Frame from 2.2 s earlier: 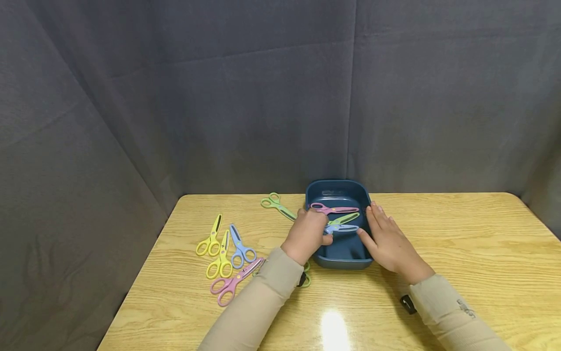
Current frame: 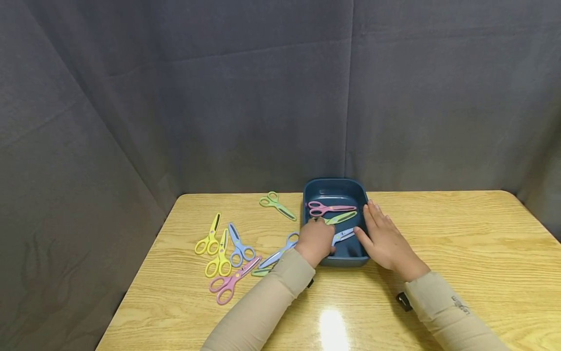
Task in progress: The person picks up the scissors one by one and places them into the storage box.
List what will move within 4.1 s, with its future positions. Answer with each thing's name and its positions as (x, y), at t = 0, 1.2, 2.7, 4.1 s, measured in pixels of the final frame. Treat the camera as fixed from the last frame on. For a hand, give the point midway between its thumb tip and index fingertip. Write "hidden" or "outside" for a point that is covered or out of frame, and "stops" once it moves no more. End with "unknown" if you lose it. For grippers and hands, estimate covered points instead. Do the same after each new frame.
left hand: (330, 238) (330, 229) (293, 225) (283, 249)

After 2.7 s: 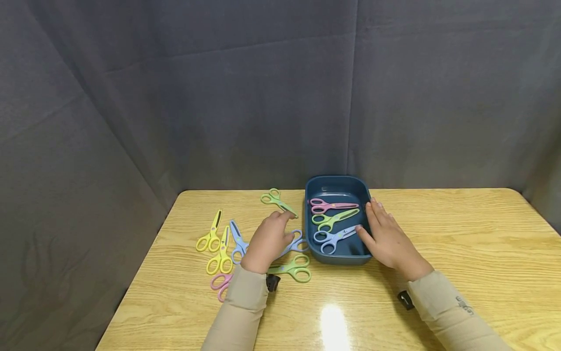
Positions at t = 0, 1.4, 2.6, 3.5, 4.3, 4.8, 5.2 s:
light blue scissors: (288, 249) (284, 247) (283, 241) (283, 230) (287, 217) (302, 211) (314, 210)
left hand: (295, 222) (284, 247) (284, 240) (283, 230) (289, 216) (301, 211) (313, 210)

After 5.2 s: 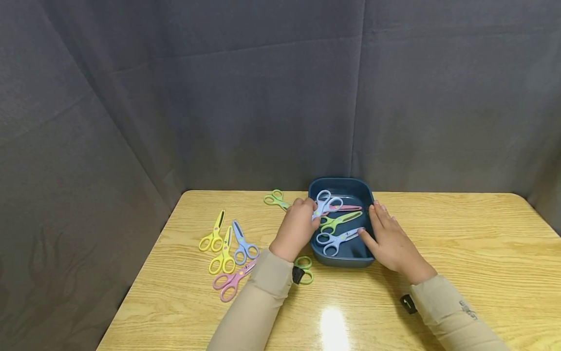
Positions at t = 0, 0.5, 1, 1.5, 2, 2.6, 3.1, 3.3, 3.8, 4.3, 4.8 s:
light blue scissors: (317, 212) (330, 207) (335, 210) (339, 215) (341, 218) (342, 224) (342, 223) (342, 223) (342, 225) stops
light green scissors: (301, 269) (301, 269) (301, 269) (301, 269) (273, 272) (282, 267) (285, 261) stops
left hand: (316, 211) (329, 206) (332, 211) (334, 216) (331, 212) (331, 215) (332, 219) (333, 219) (334, 220) (336, 219) (340, 215)

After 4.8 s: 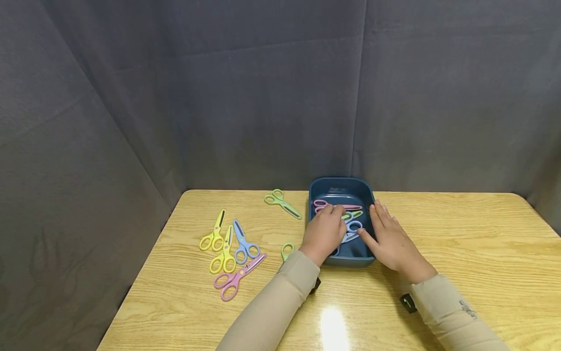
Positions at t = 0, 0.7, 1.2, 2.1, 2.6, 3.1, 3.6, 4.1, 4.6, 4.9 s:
left hand: (340, 215) (332, 216) (312, 225) (289, 254) (286, 262) (283, 263) (285, 265) (285, 264) (285, 261) (285, 257)

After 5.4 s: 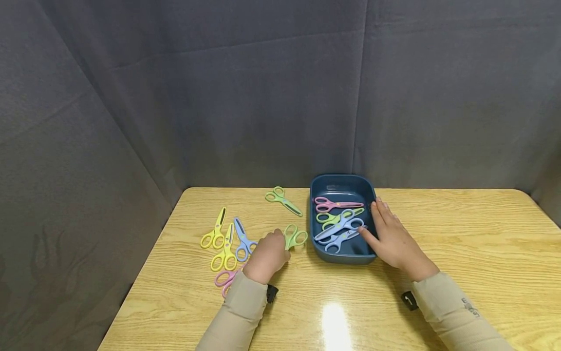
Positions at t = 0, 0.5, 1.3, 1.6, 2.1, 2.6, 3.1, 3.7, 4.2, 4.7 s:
light green scissors: (288, 245) (286, 231) (288, 218) (294, 213) (305, 207) (319, 204) (329, 203) (333, 204) stops
left hand: (284, 243) (283, 233) (288, 219) (293, 214) (304, 208) (318, 205) (328, 204) (328, 204) (324, 203) (329, 207)

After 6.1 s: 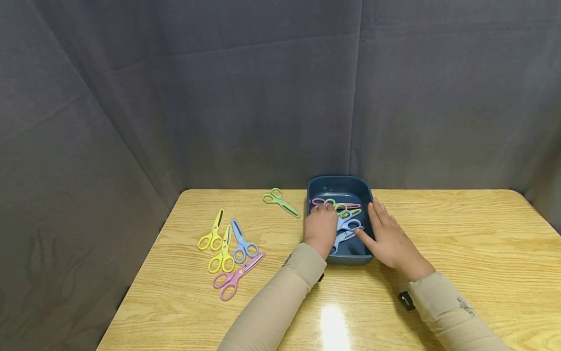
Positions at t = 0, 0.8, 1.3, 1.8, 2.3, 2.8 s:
left hand: (327, 209) (334, 207) (331, 203) (309, 199) (293, 201) (286, 203)

